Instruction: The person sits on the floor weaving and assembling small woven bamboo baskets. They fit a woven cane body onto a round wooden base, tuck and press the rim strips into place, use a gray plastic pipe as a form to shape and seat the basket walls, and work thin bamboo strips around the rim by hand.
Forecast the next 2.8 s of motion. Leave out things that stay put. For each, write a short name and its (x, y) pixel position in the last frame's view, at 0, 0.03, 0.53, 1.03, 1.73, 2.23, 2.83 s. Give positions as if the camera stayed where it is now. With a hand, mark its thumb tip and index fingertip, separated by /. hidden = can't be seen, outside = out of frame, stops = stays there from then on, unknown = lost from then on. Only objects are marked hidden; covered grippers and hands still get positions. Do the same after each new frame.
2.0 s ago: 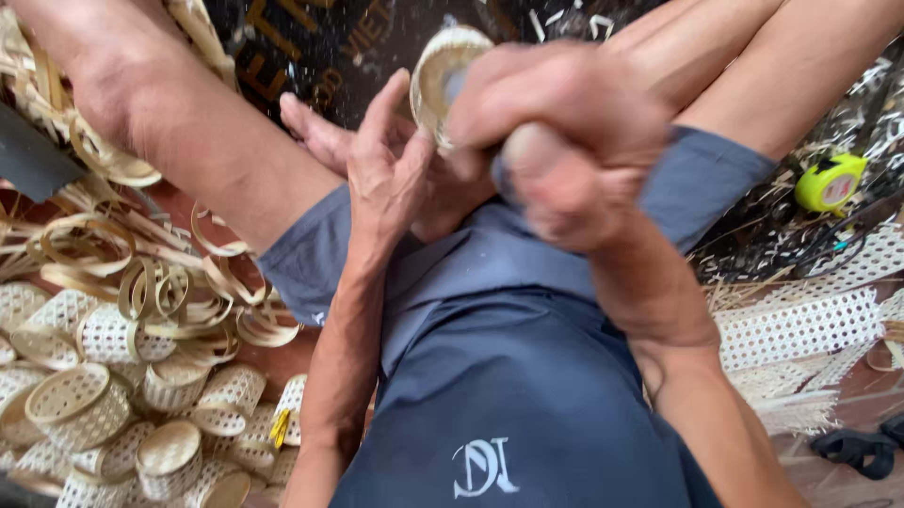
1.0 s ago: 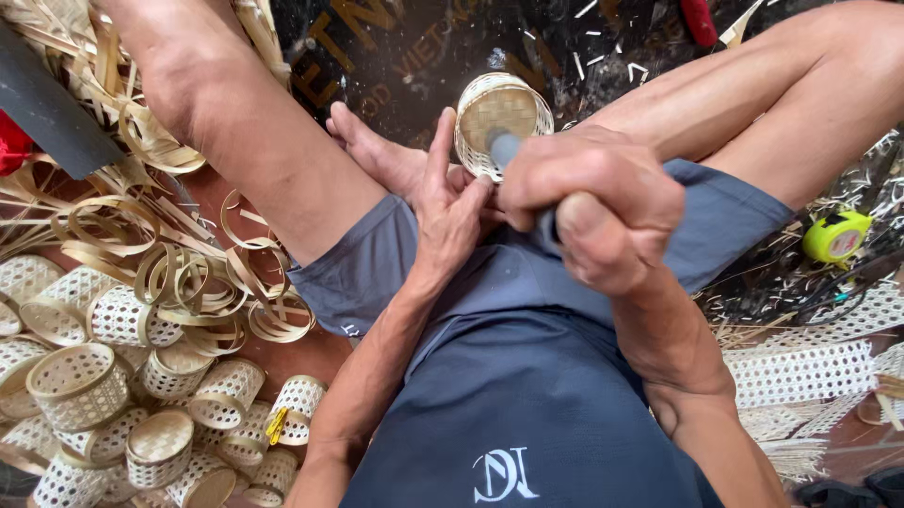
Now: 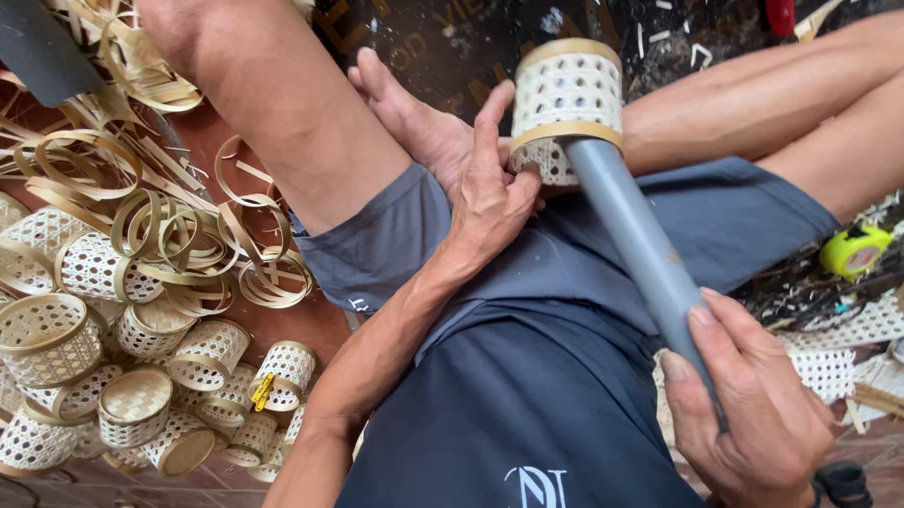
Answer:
small woven cane basket: (566, 110) (563, 112) (570, 109) (560, 99) (567, 95) (576, 85) (577, 93)
narrow gray plastic pipe: (643, 261) (629, 253) (617, 258) (635, 200) (629, 158) (600, 103) (608, 114)
left hand: (397, 154)/(363, 104) (397, 162)/(357, 107) (382, 150)/(348, 80) (493, 108)/(452, 35) (550, 167)/(534, 57) (567, 160)/(554, 41) (554, 162)/(542, 47)
right hand: (656, 337)/(679, 298) (652, 341)/(673, 301) (656, 342)/(673, 309) (662, 268)/(716, 206) (627, 158)/(633, 138) (612, 93)/(615, 64) (670, 159)/(663, 106)

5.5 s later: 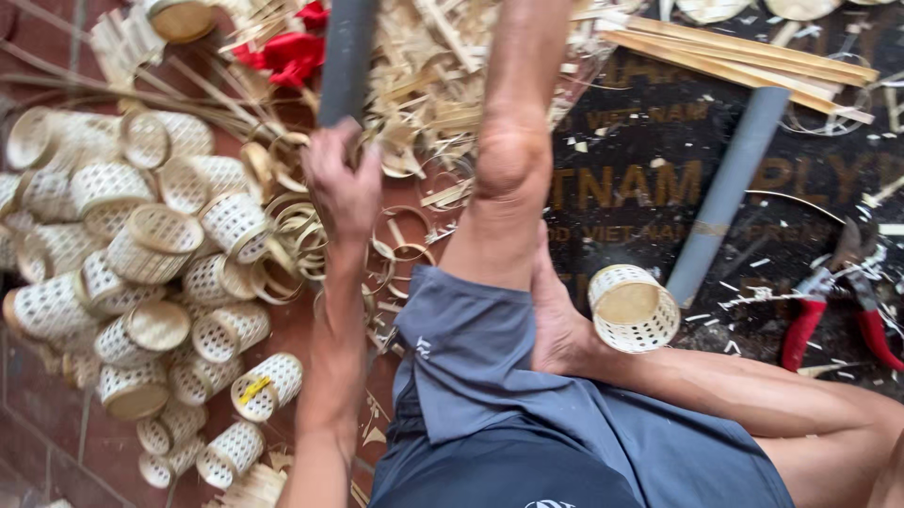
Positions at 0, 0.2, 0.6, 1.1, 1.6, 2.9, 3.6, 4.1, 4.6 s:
narrow gray plastic pipe: (727, 195) (727, 195) (727, 195) (727, 195) (727, 195) (727, 195) (728, 197) (819, 293) (696, 307)
wide dark gray plastic pipe: (347, 59) (358, 29) (451, 107) (676, 303) (658, 500) (387, 92) (386, 111) stops
thin bamboo strip: hidden (903, 223) (862, 378) (798, 490) (658, 398) (824, 269) outside (867, 468) (791, 487)
left hand: (382, 144)/(359, 126) (384, 72)/(330, 37) (471, 183)/(461, 127) (619, 325)/(651, 288) (575, 427)/(640, 463) (404, 122)/(367, 72) (763, 217)/(729, 169) (716, 355)/(735, 306) (635, 339)/(664, 346)

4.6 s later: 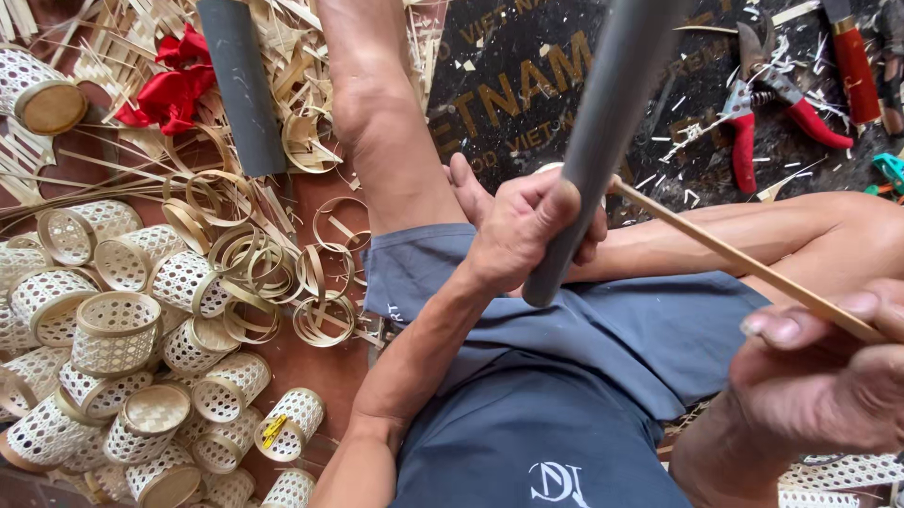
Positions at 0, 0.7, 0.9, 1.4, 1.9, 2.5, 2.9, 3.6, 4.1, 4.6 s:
narrow gray plastic pipe: (600, 141) (609, 195) (634, 250) (634, 292) (600, 126) (652, 264) (653, 169) (670, 256) (613, 179) (481, 160)
thin bamboo strip: (749, 262) (687, 355) (686, 294) (535, 216) (631, 239) (595, 296) (600, 198) (609, 280) (583, 214) (542, 163)
left hand: (553, 194)/(598, 199) (540, 224)/(596, 251) (550, 275)/(608, 309) (545, 291)/(592, 311) (563, 174)/(544, 102) (576, 258)/(620, 352) (604, 232)/(617, 156) (571, 271)/(598, 290) (548, 236)/(567, 215) (484, 262)/(464, 177)
right hand: (894, 356)/(836, 307) (863, 450)/(820, 388) (810, 238)/(759, 214) (531, 170)/(465, 207) (645, 257)/(658, 261) (658, 222)/(619, 237) (701, 217)/(666, 220) (657, 294)/(691, 211) (658, 226)/(626, 147) (503, 254)/(503, 238)

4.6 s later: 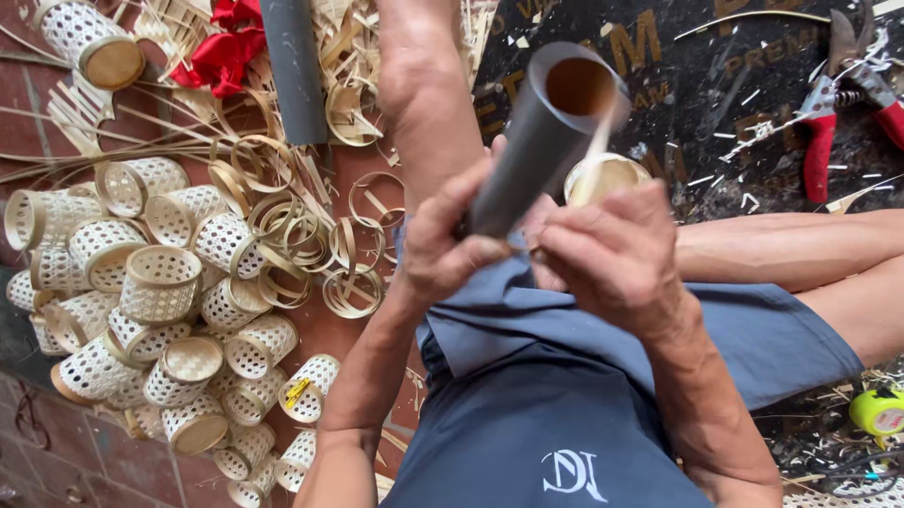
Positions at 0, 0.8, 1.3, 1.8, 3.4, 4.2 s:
narrow gray plastic pipe: (534, 148) (336, 52) (414, 30) hidden hidden hidden
thin bamboo strip: (596, 155) (618, 244) (656, 276) (626, 246) (693, 274) hidden
left hand: (522, 256)/(509, 163) (341, 47)/(312, 20) (477, 286)/(511, 276) (567, 324)/(579, 310) (525, 251)/(541, 207) (515, 174)/(490, 127)
right hand: (542, 249)/(545, 232) (892, 310)/(801, 307) (844, 283)/(789, 275) (652, 352)/(663, 327) (711, 375)/(717, 352) unknown

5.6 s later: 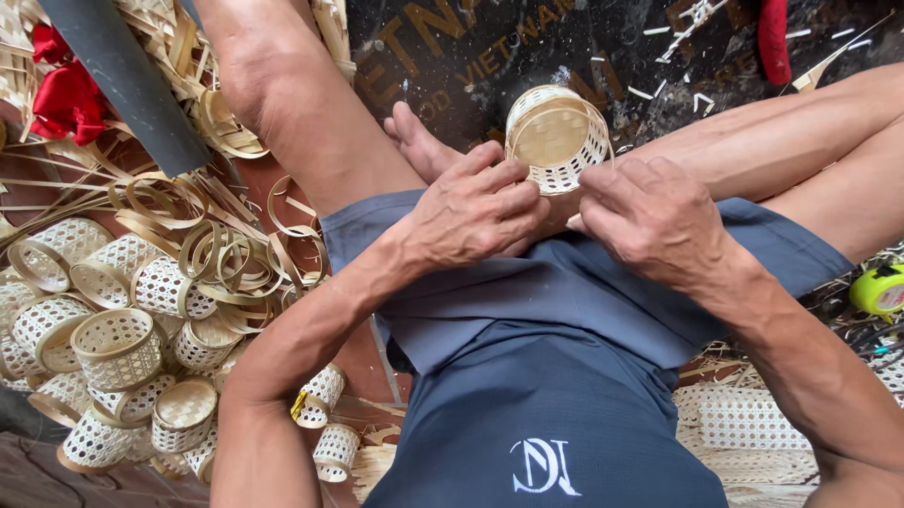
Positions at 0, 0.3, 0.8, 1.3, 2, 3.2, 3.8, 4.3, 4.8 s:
small woven cane basket: (555, 138) (555, 138) (555, 138) (560, 136) (553, 153) (560, 149) (562, 163) (548, 157) (508, 201)
thin bamboo strip: (559, 102) (558, 101) (560, 101) (563, 102) (555, 118) (567, 126) (570, 153) (553, 144) (508, 173)
left hand: (524, 237)/(543, 206) (522, 213)/(537, 178) (527, 232)/(545, 198) (548, 213)/(543, 184) (507, 222)/(533, 186) (392, 155)/(363, 155) (425, 158)/(410, 180) (504, 214)/(514, 187) (511, 277)/(521, 257)
right hand: (577, 230)/(597, 209) (579, 223)/(589, 204) (586, 223)/(591, 200) (595, 224)/(593, 207) (599, 224)/(596, 212) (578, 201)/(575, 190) (583, 216)/(574, 197) (588, 217)/(577, 202) (540, 207)/(551, 171)

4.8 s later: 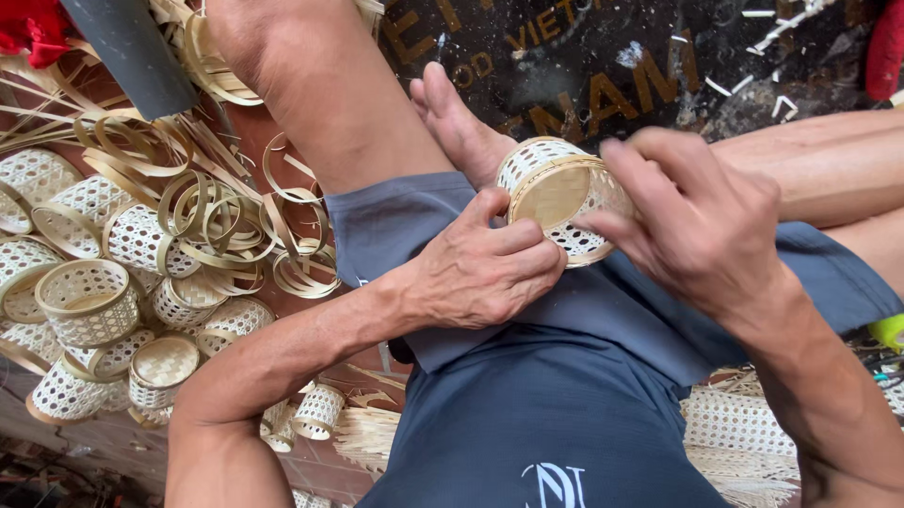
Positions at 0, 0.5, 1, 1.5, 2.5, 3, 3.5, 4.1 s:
small woven cane basket: (557, 200) (554, 208) (548, 209) (546, 200) (545, 207) (550, 212) (550, 212) (593, 229)
thin bamboo strip: (554, 162) (544, 173) (548, 162) (552, 175) (553, 213) (557, 219) (557, 217) (603, 212)
left hand: (542, 281)/(557, 261) (538, 294)/(547, 278) (522, 281)/(540, 264) (507, 272)/(525, 253) (496, 300)/(514, 275) (500, 301)/(501, 293) (524, 297)/(540, 268) (538, 250)/(570, 212)
right hand: (590, 210)/(612, 172) (553, 182)/(611, 186) (588, 270)/(580, 239) (586, 257)/(574, 242) (582, 273)/(586, 272) (584, 286)/(580, 278) (583, 284)/(578, 277) (596, 311)/(577, 278)

